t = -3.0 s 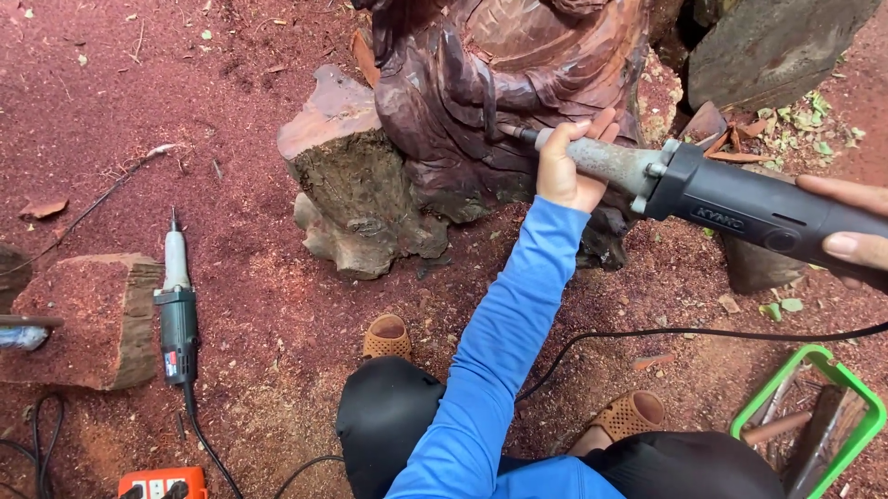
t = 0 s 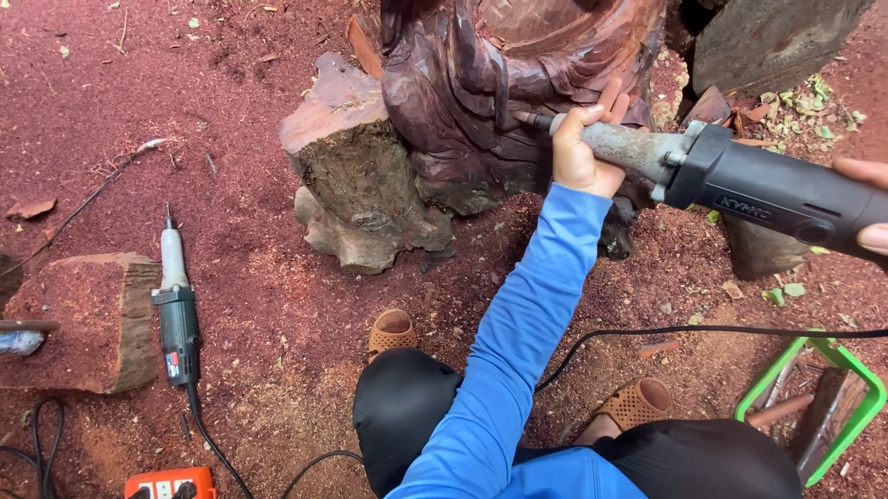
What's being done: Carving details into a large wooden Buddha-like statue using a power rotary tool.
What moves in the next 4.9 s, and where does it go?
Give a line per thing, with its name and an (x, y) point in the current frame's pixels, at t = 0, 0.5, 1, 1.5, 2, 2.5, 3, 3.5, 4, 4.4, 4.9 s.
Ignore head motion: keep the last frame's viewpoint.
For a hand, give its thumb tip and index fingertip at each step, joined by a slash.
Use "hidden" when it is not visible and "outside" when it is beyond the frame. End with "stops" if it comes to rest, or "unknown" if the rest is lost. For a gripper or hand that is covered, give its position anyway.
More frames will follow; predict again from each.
black and silver rotary grinder: (733, 175) (745, 177) (739, 207) (666, 252) (654, 257) (651, 264) (654, 267) (653, 265) (655, 262) (663, 236) (663, 227)
left hand: (593, 115)/(594, 118) (606, 112)/(609, 106) (622, 131)/(622, 120) (575, 151)/(577, 134) (571, 154)/(586, 130) (575, 160)/(589, 137) (589, 172)/(599, 137) (588, 169)/(599, 143) (603, 164)/(608, 146) (579, 149)/(590, 122) (570, 136)/(573, 130)

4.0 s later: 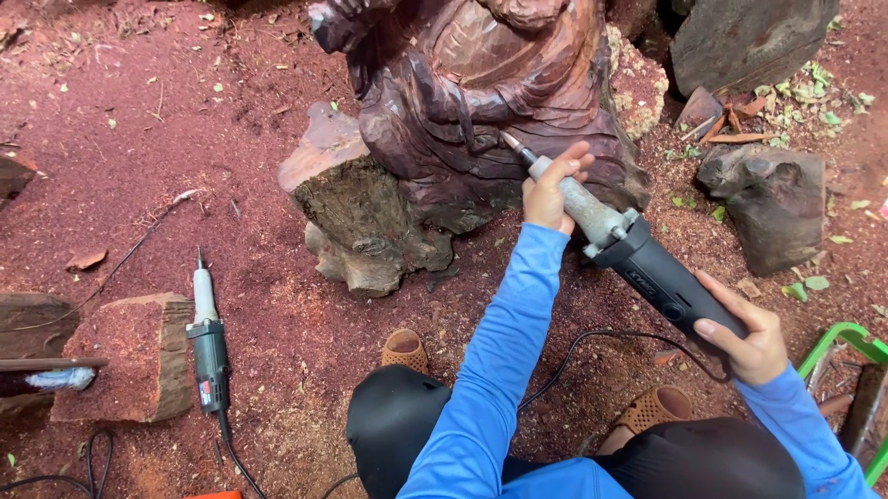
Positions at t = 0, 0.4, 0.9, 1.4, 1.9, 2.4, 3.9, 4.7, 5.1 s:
black and silver rotary grinder: (637, 256) (639, 230) (637, 221) (639, 213) (636, 213) (631, 188) (641, 198) (648, 203) (651, 203)
left hand: (572, 166)/(578, 149) (549, 155)/(559, 129) (540, 144)/(543, 137) (536, 144)/(548, 120) (540, 146)/(534, 136) (543, 120)/(550, 110) (546, 128)/(544, 121) (555, 130)/(558, 120) (562, 130)/(561, 120)
right hand: (701, 332)/(703, 281) (716, 303)/(714, 246) (715, 292)/(709, 236) (728, 278)/(718, 223) (720, 273)/(712, 222) (723, 240)/(709, 188) (731, 257)/(716, 206) (738, 265)/(719, 211) (744, 268)/(725, 213)

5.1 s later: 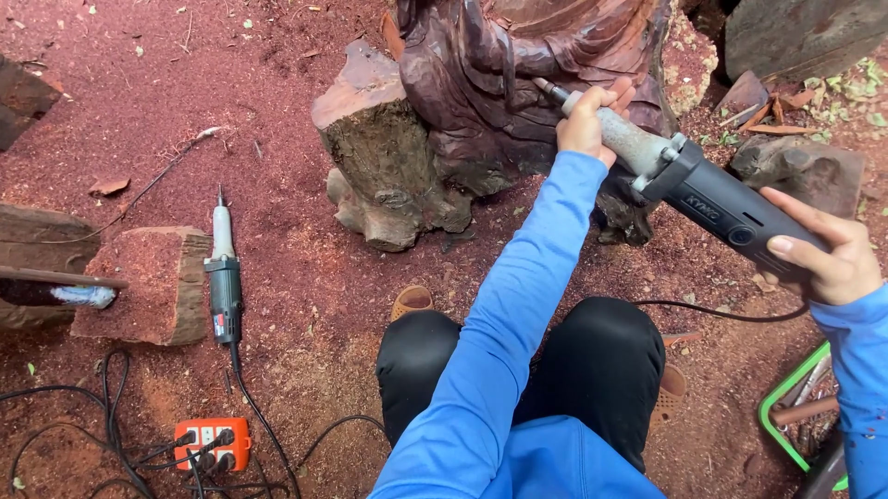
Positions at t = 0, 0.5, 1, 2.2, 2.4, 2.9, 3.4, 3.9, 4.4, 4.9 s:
black and silver rotary grinder: (690, 183) (693, 183) (693, 184) (732, 184) (716, 182) (715, 174) (714, 182) (659, 210) (660, 211) (660, 220)
left hand: (605, 100)/(605, 89) (611, 98)/(611, 88) (612, 100)/(612, 89) (639, 100)/(648, 88) (625, 100)/(630, 86) (616, 102)/(618, 88) (619, 105)/(622, 96) (597, 117)/(600, 111) (600, 118)/(599, 111) (604, 124)/(603, 121)
right hand: (779, 256)/(767, 199) (785, 259)/(772, 199) (782, 260)/(774, 200) (828, 260)/(831, 195) (809, 247)/(802, 194) (815, 229)/(802, 180) (819, 241)/(800, 188) (719, 279)/(724, 232) (720, 279)/(724, 232) (722, 287)/(723, 242)

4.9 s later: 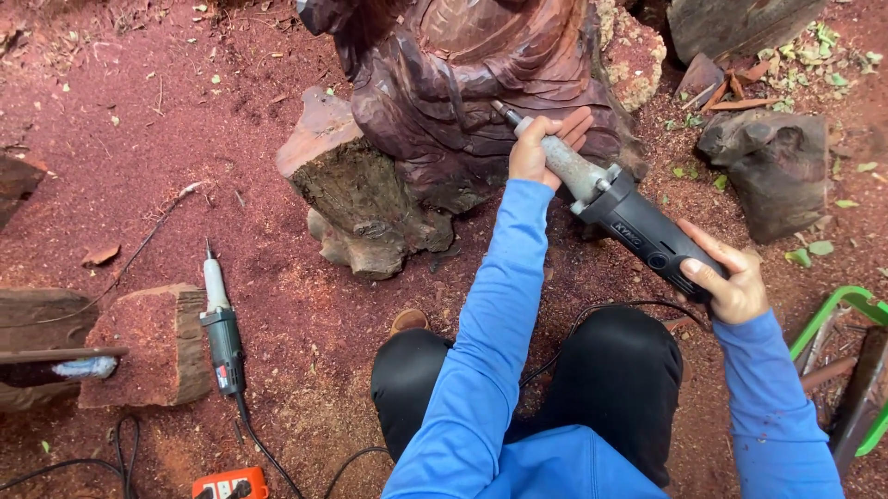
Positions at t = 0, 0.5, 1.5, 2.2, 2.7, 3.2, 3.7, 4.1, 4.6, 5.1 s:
black and silver rotary grinder: (620, 213) (618, 222) (619, 223) (628, 227) (647, 227) (681, 224) (659, 262) (596, 243) (597, 244) (589, 240)
left hand: (553, 127)/(552, 124) (555, 132)/(555, 130) (557, 133)/(555, 133) (568, 138)/(568, 136) (583, 140)/(584, 136) (604, 139)/(607, 133) (631, 168)/(625, 174) (570, 151)/(565, 156) (586, 149)/(569, 156) (571, 149)/(561, 153)
right hand: (689, 272)/(684, 227) (682, 284)/(679, 239) (681, 287)/(681, 241) (689, 294)/(692, 247) (716, 295)/(716, 250) (764, 293)/(760, 247) (707, 333)/(704, 284) (641, 302)/(646, 264) (638, 299)/(643, 265) (630, 297)/(634, 262)

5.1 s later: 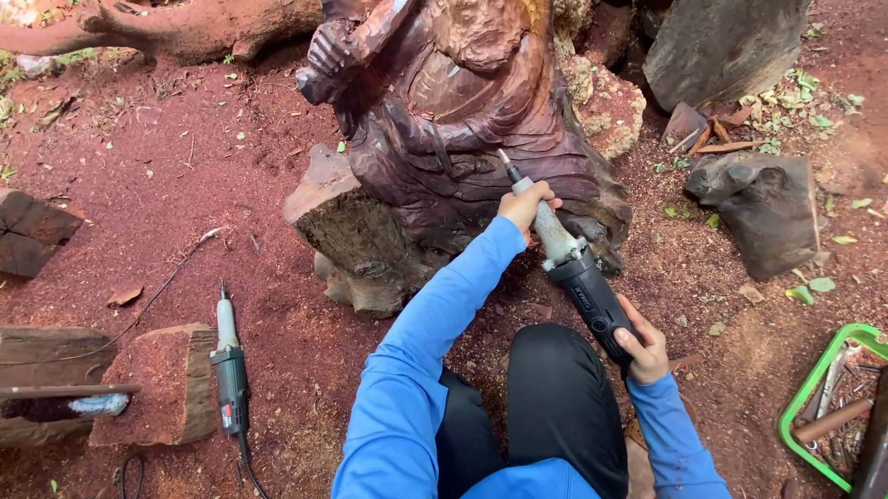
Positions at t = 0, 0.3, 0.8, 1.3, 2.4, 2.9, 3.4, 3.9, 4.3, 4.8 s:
black and silver rotary grinder: (577, 276) (577, 275) (578, 274) (585, 283) (617, 320) (619, 321) (573, 213) (500, 212) (592, 218) (609, 128)
left hand: (553, 192)/(546, 196) (552, 190)/(551, 195) (552, 192)/(545, 194) (558, 196)/(559, 204) (594, 232)/(594, 235) (594, 235)/(596, 238) (509, 123)/(496, 126) (406, 158)/(403, 161) (513, 122)/(522, 117) (497, 66)/(503, 70)
right hand: (620, 331)/(623, 297) (622, 331)/(627, 296) (617, 330)/(623, 295) (629, 354)/(633, 314) (664, 390)/(661, 346) (665, 389)/(660, 345) (632, 262)/(625, 208) (566, 254)/(547, 189) (685, 309)/(665, 230) (727, 192)/(717, 117)

